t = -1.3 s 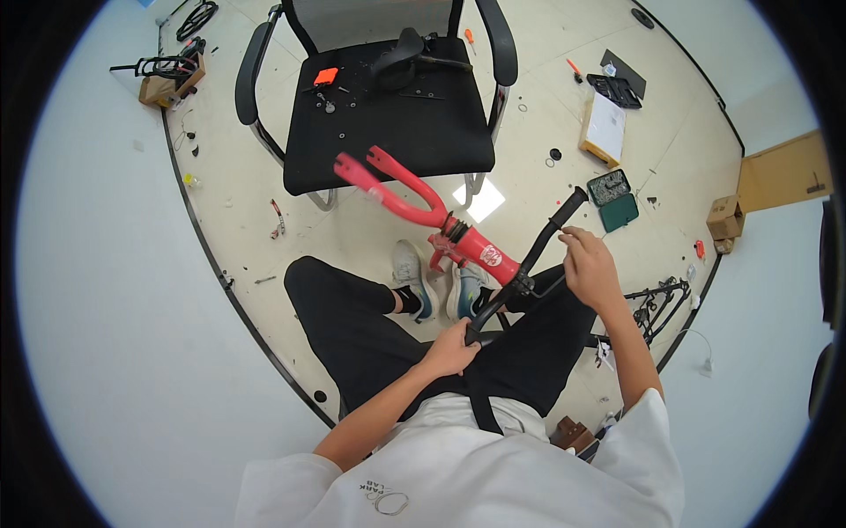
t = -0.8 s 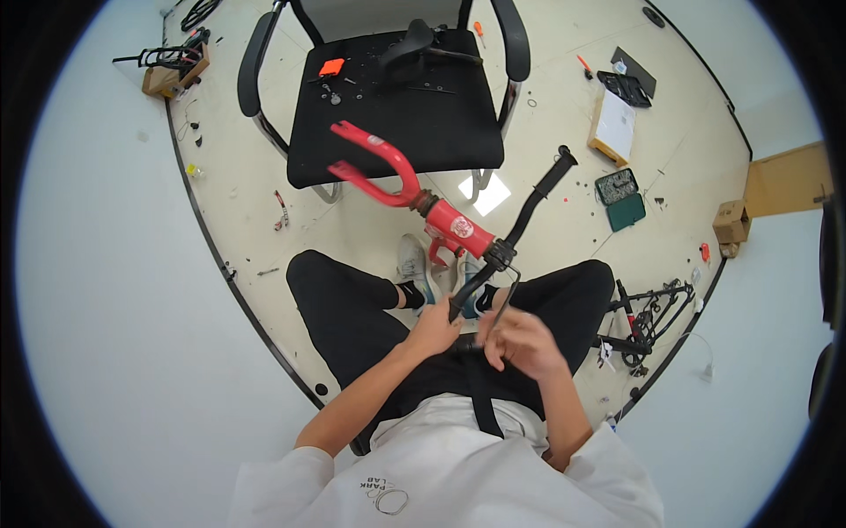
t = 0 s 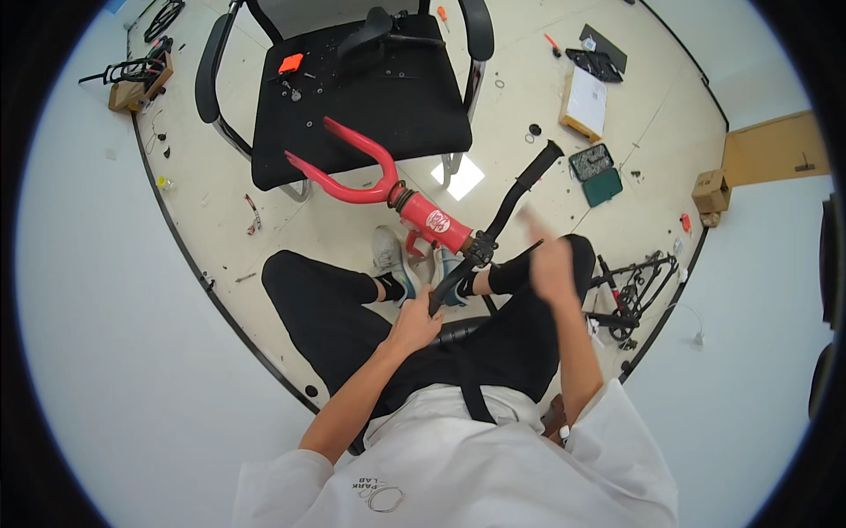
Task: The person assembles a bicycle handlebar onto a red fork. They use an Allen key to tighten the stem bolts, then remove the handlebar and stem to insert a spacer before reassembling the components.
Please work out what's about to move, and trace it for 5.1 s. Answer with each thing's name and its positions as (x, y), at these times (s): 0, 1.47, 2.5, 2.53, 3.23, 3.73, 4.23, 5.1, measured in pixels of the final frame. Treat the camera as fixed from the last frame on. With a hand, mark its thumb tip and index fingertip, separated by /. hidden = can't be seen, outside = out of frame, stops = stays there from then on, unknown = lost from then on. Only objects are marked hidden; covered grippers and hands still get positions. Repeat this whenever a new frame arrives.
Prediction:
red bicycle fork and frame assembly with black handlebar: (436, 222) (426, 210) (428, 215) (426, 217) (428, 216) (434, 222) (436, 220) (469, 230)
L-shaped Allen key: (520, 253) (473, 281) (510, 244) (511, 242) (490, 269) (516, 259) (521, 262) (528, 266)
left hand: (440, 310)/(432, 296) (434, 303)/(423, 283) (439, 307)/(429, 286) (438, 308)/(427, 288) (441, 309)/(431, 291) (443, 312)/(433, 296) (449, 313)/(438, 295) (463, 318)/(452, 302)
right hand: (526, 246)/(521, 221) (463, 319)/(464, 292) (568, 201)/(539, 183) (551, 209)/(530, 190) (507, 262)/(498, 262) (533, 256)/(523, 215) (525, 282)/(500, 257) (551, 237)/(540, 217)

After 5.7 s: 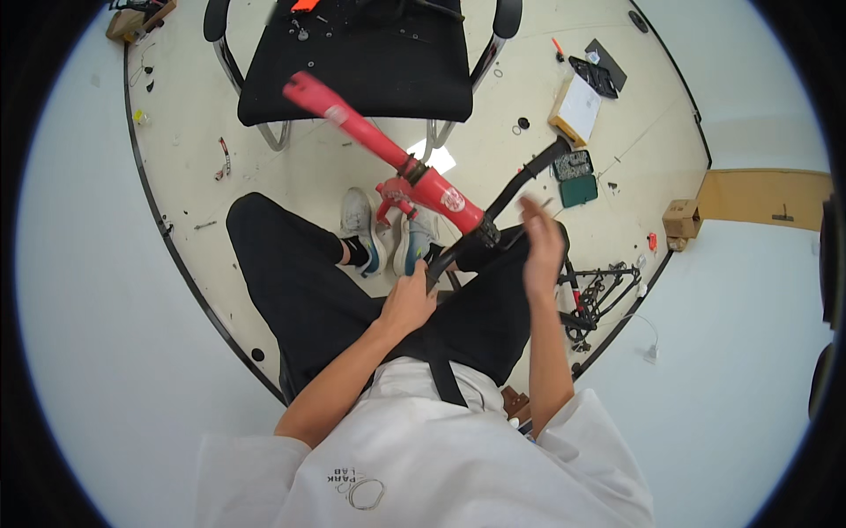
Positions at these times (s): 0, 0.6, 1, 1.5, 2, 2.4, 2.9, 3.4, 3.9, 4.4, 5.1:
red bicycle fork and frame assembly with black handlebar: (449, 201) (431, 193) (419, 190) (411, 185) (396, 173) (377, 160) (385, 166) (367, 164) (365, 168) (373, 151) (371, 153)
L-shaped Allen key: (521, 231) (510, 230) (471, 264) (498, 207) (474, 232) (446, 206) (448, 216) (437, 208) (441, 217) (448, 189) (451, 184)
left hand: (431, 289)/(422, 272) (425, 283)/(415, 264) (417, 277)/(405, 257) (414, 280)/(404, 263) (406, 272)/(396, 258) (389, 265)/(380, 246) (393, 260)/(382, 255) (275, 105)/(283, 118) (291, 95)/(298, 107) (298, 109)/(302, 109) (295, 107)/(295, 114)
right hand: (537, 221)/(534, 199) (557, 237)/(532, 211) (478, 273)/(457, 276) (522, 204)/(514, 200) (451, 278)/(459, 249) (447, 215)/(444, 204) (445, 223)/(446, 232) (440, 213)/(444, 212) (462, 200)/(452, 203) (470, 169)/(467, 177) (466, 150)/(467, 154)

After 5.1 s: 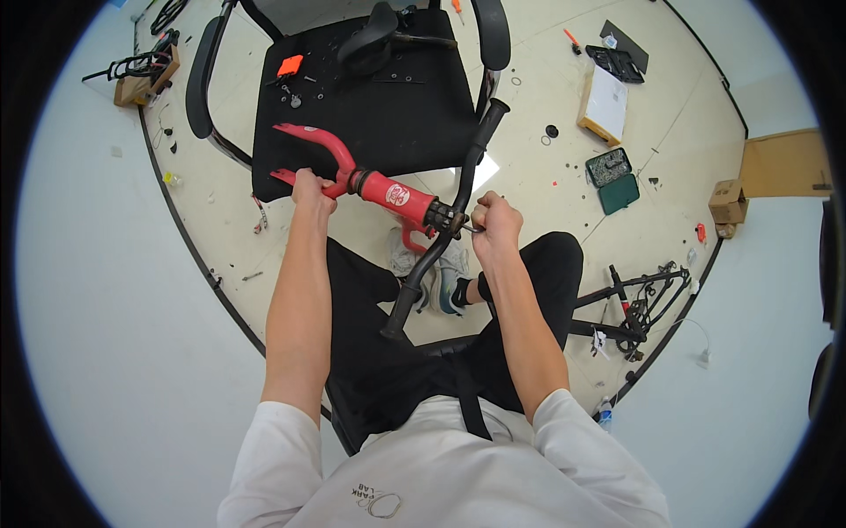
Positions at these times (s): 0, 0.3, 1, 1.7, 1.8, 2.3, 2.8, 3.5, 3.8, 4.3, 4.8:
L-shaped Allen key: (473, 230) (479, 220) (467, 222) (443, 266) (468, 234) (461, 244) (485, 259) (508, 235) (505, 238) (498, 244) (501, 233)
left hand: (310, 168)/(312, 175) (307, 162)/(310, 170) (327, 127)/(336, 135) (349, 123)/(349, 134) (349, 127)/(340, 138) (405, 274)/(386, 273) (407, 288)/(388, 271) (479, 221)/(483, 226) (479, 223)/(480, 225) (476, 227)/(476, 229) (479, 223)/(483, 224)
right hand: (482, 194)/(484, 198) (495, 181)/(503, 190) (476, 177)/(490, 181) (444, 304)/(455, 305) (462, 292)/(472, 292) (457, 245)/(456, 242) (519, 263)/(502, 265) (538, 241)/(521, 243) (538, 246)/(520, 247) (530, 250)/(513, 249) (513, 239)/(508, 235)

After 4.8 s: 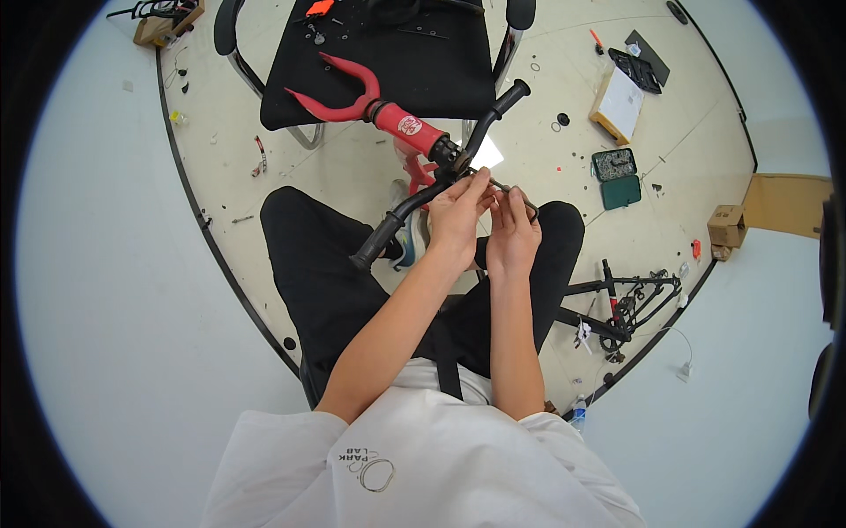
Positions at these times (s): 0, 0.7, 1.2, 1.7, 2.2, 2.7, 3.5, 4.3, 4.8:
right hand: (517, 194)/(512, 191) (513, 182)/(508, 188) (511, 183)/(512, 184) (541, 200)/(516, 198) (548, 198)/(537, 198) (512, 226)/(506, 221) (499, 184)/(502, 177) (515, 189)/(511, 184) (513, 191)/(509, 187)

